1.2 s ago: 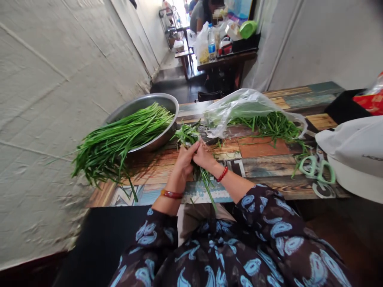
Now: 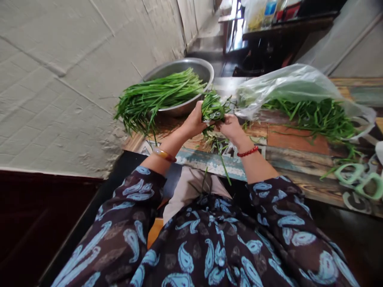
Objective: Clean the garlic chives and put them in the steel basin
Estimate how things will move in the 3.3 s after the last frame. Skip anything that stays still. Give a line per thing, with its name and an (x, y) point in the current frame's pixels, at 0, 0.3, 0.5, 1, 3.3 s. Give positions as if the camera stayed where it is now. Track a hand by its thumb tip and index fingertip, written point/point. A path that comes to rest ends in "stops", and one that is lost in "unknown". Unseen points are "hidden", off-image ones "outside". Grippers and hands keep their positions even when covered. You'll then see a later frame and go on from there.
handful of chive scraps: (214, 112) (213, 122) (206, 118) (202, 130) hidden
left hand: (213, 119)/(204, 106) (205, 129)/(201, 118) (201, 134)/(198, 124) (200, 145)/(195, 134) (175, 165)/(178, 164)
right hand: (213, 120)/(216, 124) (212, 134)/(221, 136) (209, 163)/(208, 158) (214, 156)/(210, 155) (161, 154)/(159, 150)

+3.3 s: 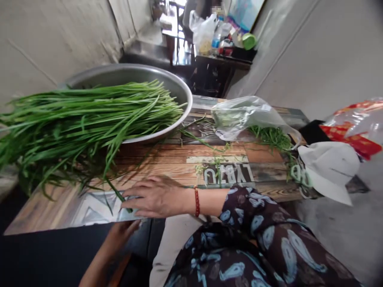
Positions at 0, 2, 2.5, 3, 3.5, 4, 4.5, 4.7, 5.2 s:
bunch of garlic chives: (263, 133) (271, 134) (230, 105) (197, 149) (194, 147) (196, 147) (191, 151) stops
clear plastic bag: (248, 117) (231, 118) (245, 119) stops
clear plastic binding strip: hidden hidden (308, 107) (240, 147) (238, 143) (240, 142) (234, 148) (237, 148) (242, 146)
left hand: (149, 216)/(152, 212) (206, 129)/(205, 125) (203, 129)/(200, 124) unknown
right hand: (132, 216)/(123, 207) (272, 143)/(275, 127) (308, 120)/(293, 107) (246, 147)/(240, 139) (245, 149)/(243, 141) (249, 139)/(244, 134) (237, 152)/(239, 146) (237, 152)/(237, 146) (251, 139)/(250, 140)

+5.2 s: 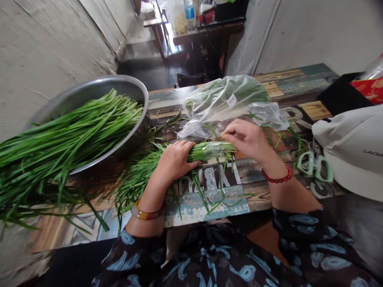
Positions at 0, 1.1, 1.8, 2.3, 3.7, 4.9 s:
bunch of garlic chives: (166, 159) (168, 157) (163, 160) (162, 164) (173, 157) (174, 155)
clear plastic binding strip: (213, 149) (212, 143) (209, 141) (207, 144) (217, 159) (219, 156)
left hand: (199, 162)/(195, 150) (201, 158)/(199, 137) (203, 156)/(197, 137) (204, 156)/(196, 144) (209, 162)/(211, 133) (209, 165)/(210, 131)
right hand: (222, 138)/(224, 139) (219, 133)/(217, 132) (216, 132)/(213, 131) (212, 143)/(211, 140) (215, 149)/(217, 152) (220, 148)/(223, 152)

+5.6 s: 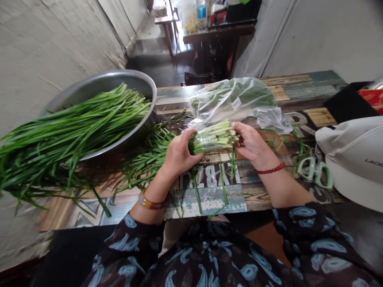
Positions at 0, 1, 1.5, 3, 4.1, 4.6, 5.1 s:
bunch of garlic chives: (177, 147) (165, 148) (167, 154) (166, 152) (160, 155) (168, 152) (164, 153)
clear plastic binding strip: (209, 139) (210, 135) (255, 121) (249, 132) (268, 140) hidden hidden
left hand: (201, 151)/(198, 133) (195, 145)/(191, 128) (202, 151)/(199, 131) (200, 149)/(199, 132) (200, 145)/(191, 132) (194, 144)/(197, 137) (190, 139)/(195, 137)
right hand: (231, 124)/(233, 131) (226, 139)/(229, 128) (276, 107)/(262, 119) (266, 137)/(257, 139) (209, 135)/(205, 136) (225, 124)/(221, 121) (209, 148)/(206, 144)

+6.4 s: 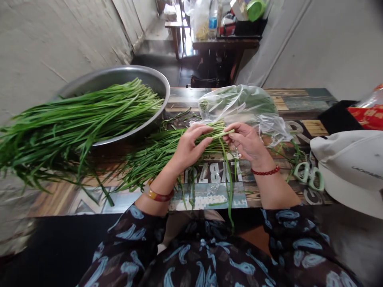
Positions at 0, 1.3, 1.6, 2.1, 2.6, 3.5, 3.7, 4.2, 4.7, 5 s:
single long chive leaf: (229, 179) (237, 174) (238, 174) (239, 186) (245, 192) stops
left hand: (211, 137)/(213, 132) (203, 136)/(203, 140) (199, 136)/(200, 141) (207, 140)/(206, 145) (206, 140)/(206, 144) (204, 135)/(202, 142) (192, 124)/(195, 132) (197, 128)/(198, 136) (212, 143)/(211, 146) (210, 142)/(208, 150)
right hand: (227, 135)/(225, 132) (235, 130)/(236, 128) (243, 125)/(244, 128) (221, 137)/(219, 140) (230, 133)/(227, 135) (233, 132)/(228, 135) (224, 147)/(223, 154) (218, 148)/(217, 150) (221, 136)/(219, 134) (224, 131)/(220, 129)

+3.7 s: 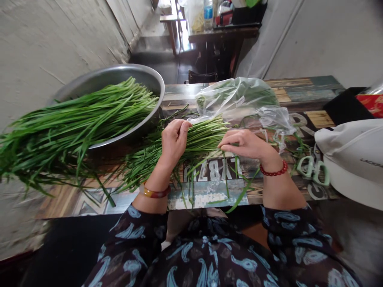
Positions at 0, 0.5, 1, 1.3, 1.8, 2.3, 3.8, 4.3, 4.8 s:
left hand: (188, 122)/(192, 130) (194, 126)/(195, 133) (210, 140)/(210, 144) (207, 139)/(206, 148) (209, 140)/(208, 143) (206, 138)/(205, 143) (213, 143)/(210, 149) (210, 142)/(208, 147) (204, 137)/(203, 143)
right hand: (222, 144)/(222, 151) (217, 145)/(216, 147) (219, 132)/(217, 131) (221, 128)/(218, 125) (215, 133)/(215, 134) (233, 118)/(230, 126) (214, 141)/(212, 120) (229, 138)/(218, 121) (230, 144)/(226, 144)

